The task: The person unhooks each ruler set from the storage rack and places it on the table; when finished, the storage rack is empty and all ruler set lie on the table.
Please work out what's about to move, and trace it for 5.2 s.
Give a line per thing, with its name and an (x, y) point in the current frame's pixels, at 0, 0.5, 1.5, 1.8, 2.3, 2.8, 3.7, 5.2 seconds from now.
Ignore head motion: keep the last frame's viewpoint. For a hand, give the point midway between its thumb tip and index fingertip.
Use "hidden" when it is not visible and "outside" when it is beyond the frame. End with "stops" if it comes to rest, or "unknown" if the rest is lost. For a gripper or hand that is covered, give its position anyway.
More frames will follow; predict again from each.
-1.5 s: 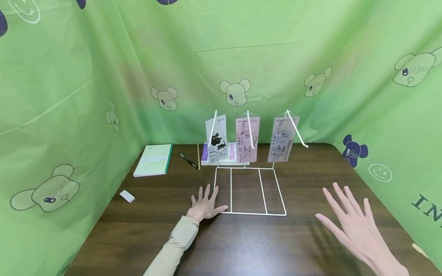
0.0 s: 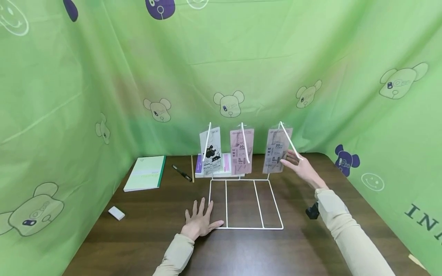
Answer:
pale lilac ruler set packet: (277, 151) (275, 152) (280, 162) (281, 163) (282, 166) (283, 169) (286, 175) (289, 184)
right hand: (290, 156) (284, 163) (292, 173) (293, 174) (294, 177) (294, 180) (298, 187) (303, 198)

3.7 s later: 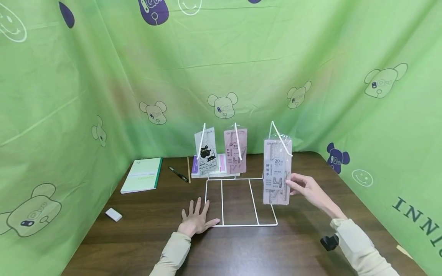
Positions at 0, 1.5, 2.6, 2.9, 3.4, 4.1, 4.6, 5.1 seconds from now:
pale lilac ruler set packet: (277, 171) (280, 179) (282, 185) (283, 187) (285, 189) (288, 193) (289, 196) (291, 199)
right hand: (290, 184) (294, 193) (299, 201) (300, 202) (301, 205) (306, 209) (307, 212) (310, 216)

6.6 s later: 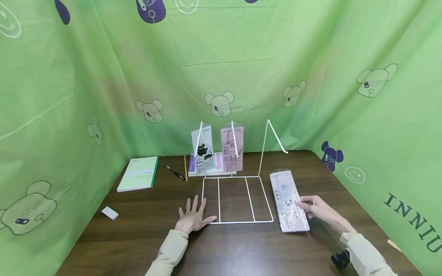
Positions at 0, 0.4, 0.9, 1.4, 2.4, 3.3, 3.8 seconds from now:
pale lilac ruler set packet: (289, 201) (286, 203) (285, 205) (280, 209) stops
pink ruler set packet: (232, 149) (232, 149) (232, 149) (232, 149) (233, 150) (232, 156) (234, 160)
right hand: (300, 206) (300, 208) (304, 209) (270, 172) (243, 151) (241, 157) (242, 160)

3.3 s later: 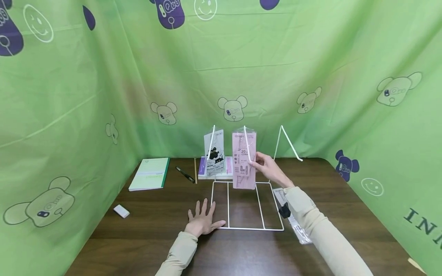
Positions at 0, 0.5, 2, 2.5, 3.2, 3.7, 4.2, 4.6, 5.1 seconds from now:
pink ruler set packet: (244, 160) (245, 164) (248, 173) (249, 177) (250, 181) (252, 186) (252, 188) (253, 190) (254, 193)
right hand: (252, 161) (253, 164) (257, 173) (257, 175) (260, 180) (261, 184) (261, 186) (262, 189) (263, 192)

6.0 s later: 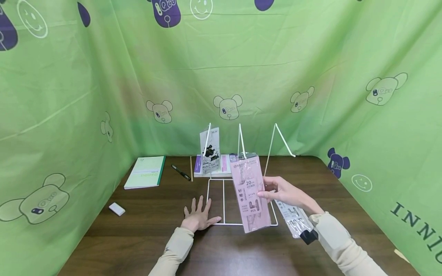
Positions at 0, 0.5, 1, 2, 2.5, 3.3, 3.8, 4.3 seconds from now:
pink ruler set packet: (251, 194) (252, 197) (256, 198) (324, 175) (326, 192) (321, 207) stops
right hand: (260, 193) (260, 194) (266, 195) (335, 173) (336, 184) (330, 200) (329, 203) (310, 182)

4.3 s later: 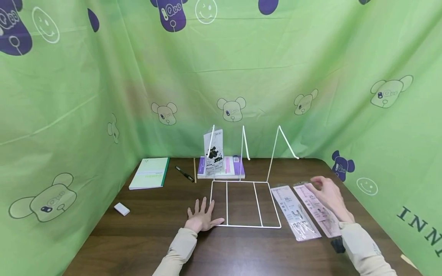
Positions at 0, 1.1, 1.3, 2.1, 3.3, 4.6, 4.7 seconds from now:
white ruler set packet with black cats: (214, 153) (214, 153) (214, 153) (212, 158) (214, 161) (215, 171) (215, 172)
right hand: (313, 184) (228, 157) (224, 156) (224, 159) (226, 163) (227, 172) (227, 173)

